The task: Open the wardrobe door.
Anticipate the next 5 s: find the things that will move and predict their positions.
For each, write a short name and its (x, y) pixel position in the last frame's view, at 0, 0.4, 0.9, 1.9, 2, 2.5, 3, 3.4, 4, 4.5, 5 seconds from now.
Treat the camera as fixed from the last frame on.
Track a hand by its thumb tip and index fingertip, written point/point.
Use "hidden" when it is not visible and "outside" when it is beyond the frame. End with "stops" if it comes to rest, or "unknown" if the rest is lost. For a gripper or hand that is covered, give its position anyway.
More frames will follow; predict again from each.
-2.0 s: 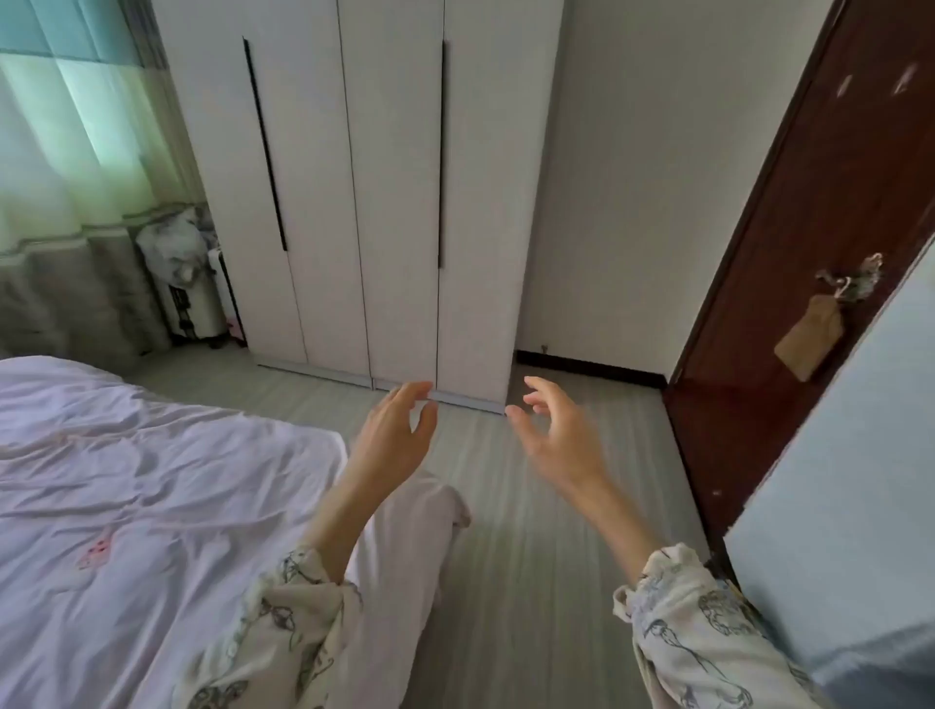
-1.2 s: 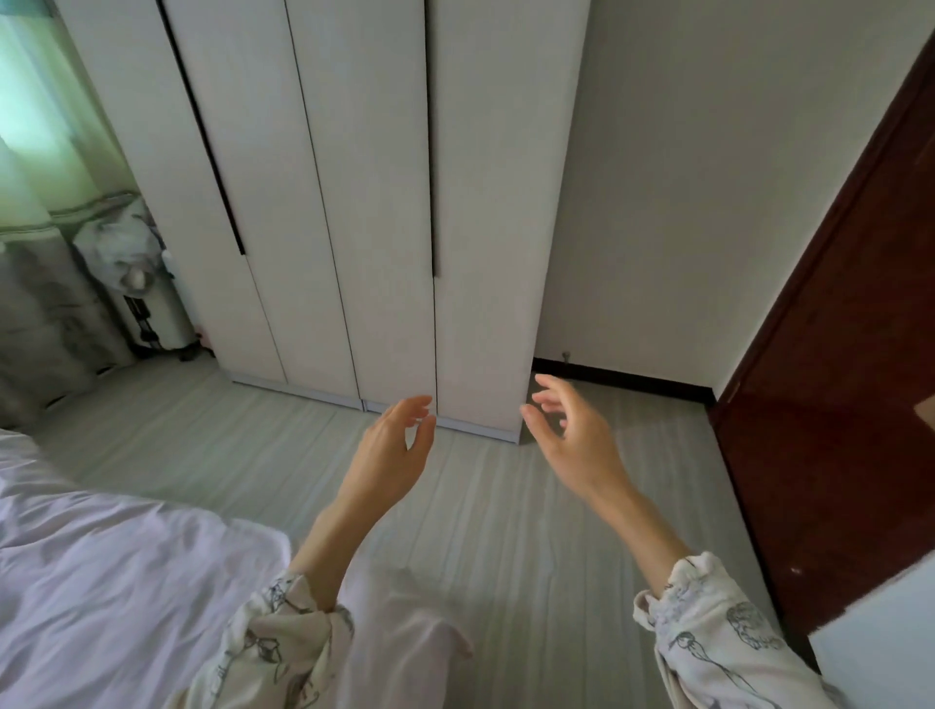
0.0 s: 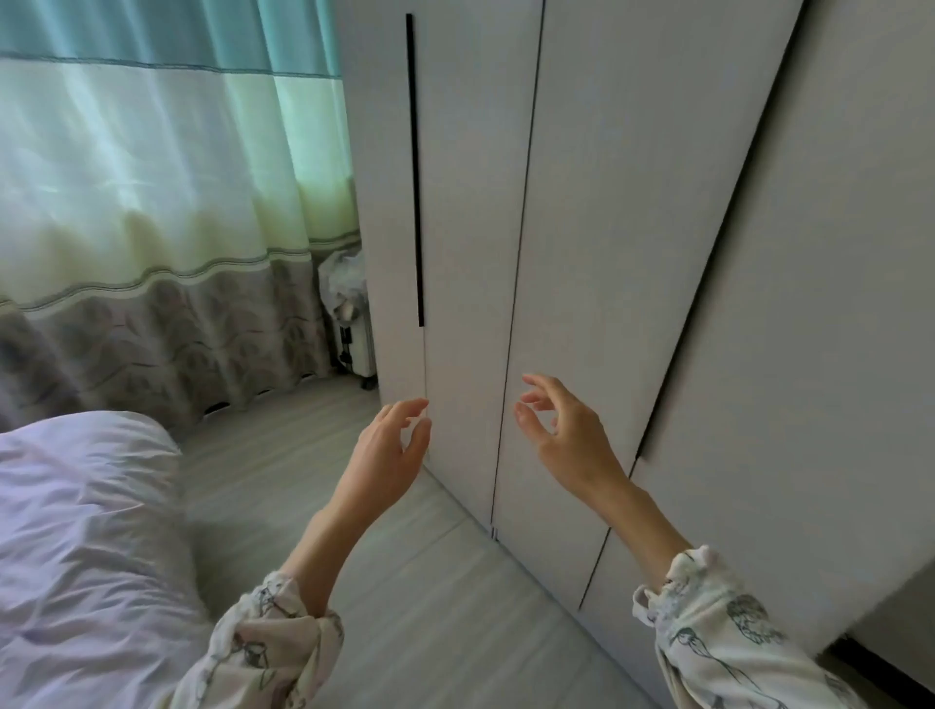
wardrobe door with long black handle: (384, 190) (384, 190) (384, 190) (384, 190) (384, 190) (403, 162) (393, 163) (373, 172) (327, 177) (306, 170) (328, 142)
left hand: (424, 418)/(425, 399) (351, 337)/(349, 324) (306, 279)/(302, 270) (387, 181)/(392, 170) (395, 167)/(399, 152) (410, 162)/(418, 145) (387, 163)/(396, 146) (343, 162)/(351, 142) (260, 160)/(265, 142) (220, 155)/(231, 140) (245, 160)/(251, 159)
right hand: (513, 402)/(517, 373) (413, 308)/(414, 292) (361, 251)/(360, 239) (411, 158)/(419, 147) (413, 152)/(422, 133) (434, 173)/(431, 137) (427, 168)/(427, 137) (358, 147)/(365, 151) (275, 156)/(280, 149) (231, 157)/(242, 148) (265, 154)/(279, 147)

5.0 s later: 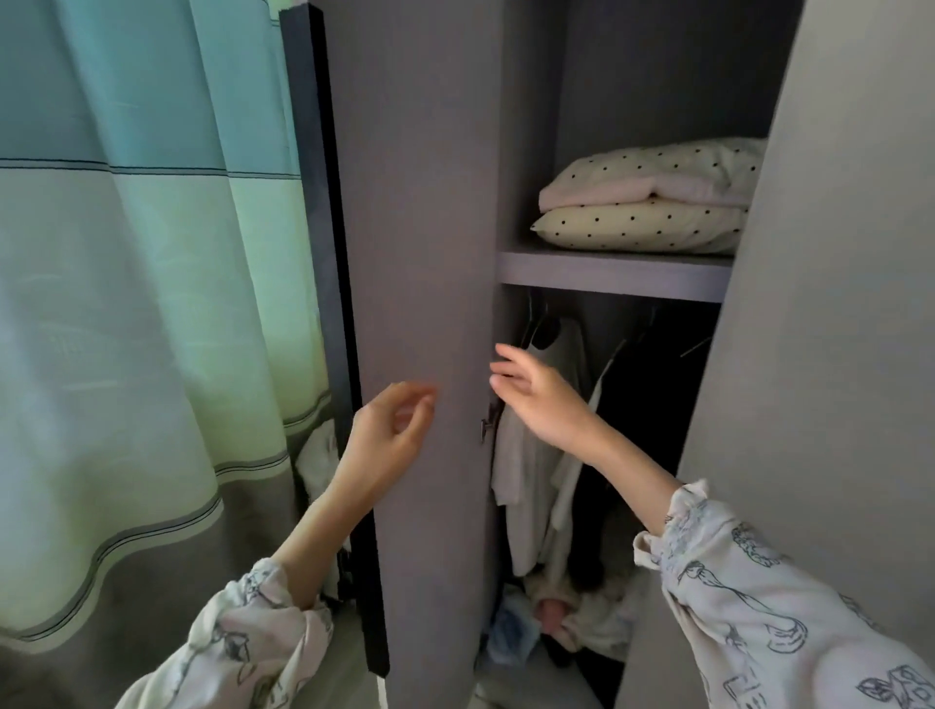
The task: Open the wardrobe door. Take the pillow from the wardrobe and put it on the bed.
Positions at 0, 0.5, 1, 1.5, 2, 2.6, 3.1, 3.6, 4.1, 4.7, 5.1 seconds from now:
plain wardrobe door without handle: (825, 380) (825, 380) (825, 380) outside outside outside outside outside stops
left hand: (430, 397)/(445, 391) (650, 345)/(658, 333) (713, 303)/(708, 272) (726, 332)/(745, 290) (784, 381)/(827, 325) outside outside outside (876, 402)/(899, 370) (702, 245)/(718, 227) (740, 182)/(741, 146)
right hand: (490, 375)/(491, 344) (733, 331)/(740, 293) (760, 341)/(768, 278) (780, 341)/(785, 283) (840, 411)/(854, 340) outside outside outside outside (788, 225)/(785, 209) (782, 176)/(795, 140)

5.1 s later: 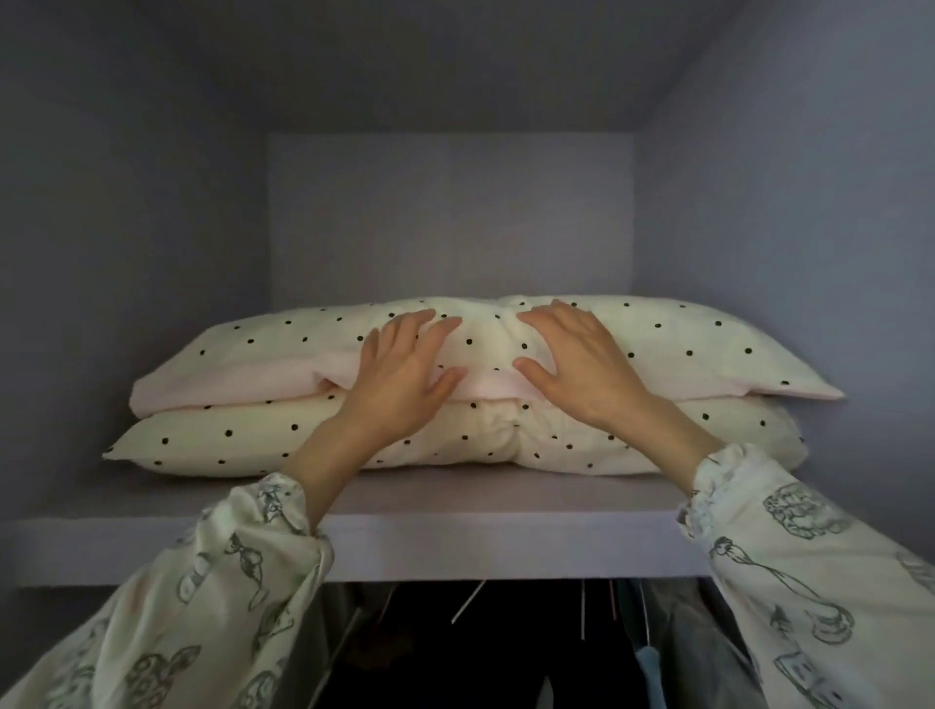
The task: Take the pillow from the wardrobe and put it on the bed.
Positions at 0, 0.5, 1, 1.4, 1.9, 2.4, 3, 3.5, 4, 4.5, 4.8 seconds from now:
cream polka-dot pillow with pink underside: (482, 346) (482, 346) (475, 321) (490, 282) (529, 223) hidden (441, 574) (422, 579) (403, 500) (429, 504) (425, 592)
left hand: (460, 364)/(453, 312) (476, 350)/(460, 282) (436, 325)/(441, 290) (464, 320)/(451, 282) (458, 263)/(442, 241) (321, 349)/(379, 290) (366, 647)/(420, 506) (410, 636)/(401, 491) (433, 332)/(437, 272) (414, 320)/(381, 273) (310, 452)/(257, 407)
right hand: (514, 356)/(519, 305) (498, 345)/(501, 279) (486, 374)/(495, 286) (539, 320)/(524, 287) (556, 283)/(544, 235) (574, 388)/(554, 290) (497, 664)/(503, 536) (468, 539)/(475, 451) (464, 458)/(486, 386) (455, 475)/(465, 401) (422, 506)/(408, 432)

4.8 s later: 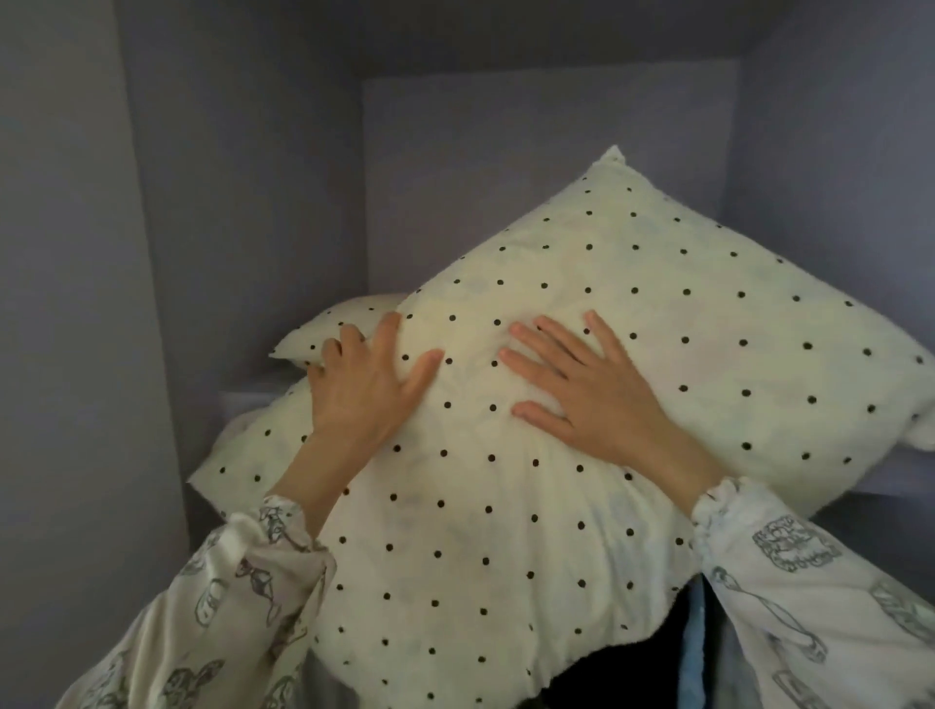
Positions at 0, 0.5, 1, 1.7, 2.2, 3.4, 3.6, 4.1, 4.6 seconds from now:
cream polka-dot pillow with pink underside: (548, 417) (564, 433) (575, 432) (573, 454) (580, 506) hidden hidden hidden hidden
left hand: (433, 354)/(390, 320) (445, 440)/(403, 384) (498, 425)/(484, 367) (495, 417)/(421, 329) (500, 484)/(423, 378) unknown
right hand: (518, 400)/(507, 344) (512, 414)/(533, 339) (624, 464)/(652, 405) (661, 469)/(775, 433) (684, 511)/(782, 449) unknown

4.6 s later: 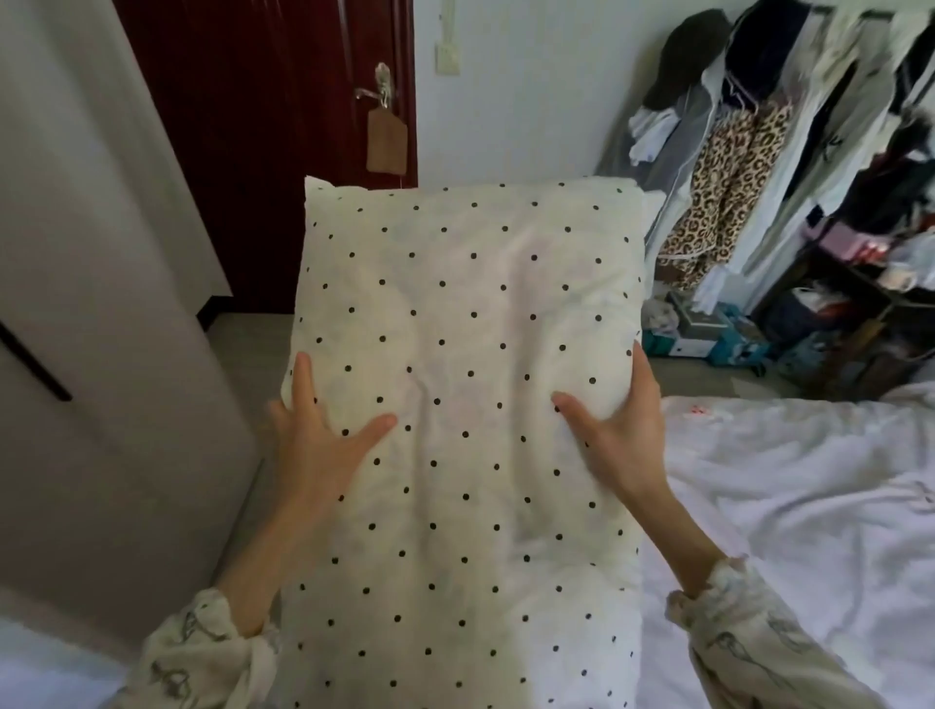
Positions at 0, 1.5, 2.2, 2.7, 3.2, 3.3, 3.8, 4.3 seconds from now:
cream polka-dot pillow with pink underside: (467, 417) (570, 158) (730, 169) (847, 180) outside outside outside outside
left hand: (395, 415)/(301, 348) (551, 145)/(542, 118) (715, 150)/(720, 127) (830, 163)/(834, 139) outside outside outside outside
right hand: (558, 395)/(630, 337) (605, 153)/(652, 151) (766, 175)/(824, 176) (889, 185)/outside outside outside outside outside

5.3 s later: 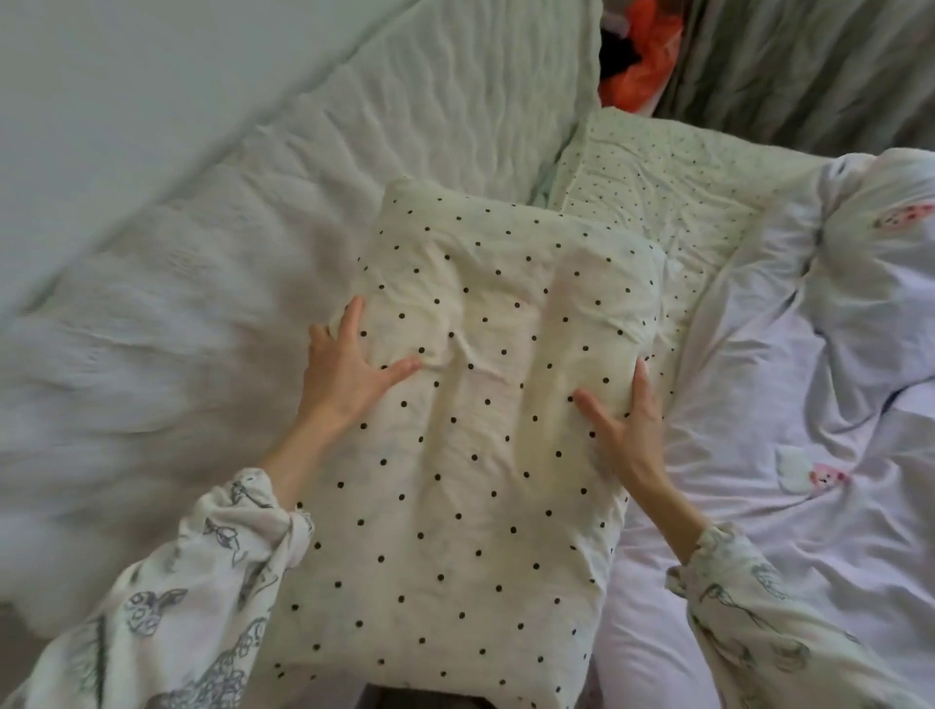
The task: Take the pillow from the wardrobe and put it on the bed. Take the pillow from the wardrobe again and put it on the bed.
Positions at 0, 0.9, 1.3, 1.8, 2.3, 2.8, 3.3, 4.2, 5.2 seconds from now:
cream polka-dot pillow with pink underside: (475, 417) (484, 433) (476, 384) (468, 415) (460, 411) (455, 416) (458, 409) (458, 409) hidden
left hand: (423, 356)/(360, 292) (445, 336)/(422, 336) (450, 289)/(432, 280) (393, 392)/(366, 369) (397, 402)/(368, 364) (422, 438)/(412, 392) (443, 459)/(436, 408) outside/(788, 666) unknown
right hand: (574, 389)/(634, 351) (556, 399)/(589, 407) (548, 365)/(569, 358) (516, 452)/(554, 448) (492, 463)/(528, 456) (509, 476)/(535, 455) (488, 480)/(505, 448) outside unknown

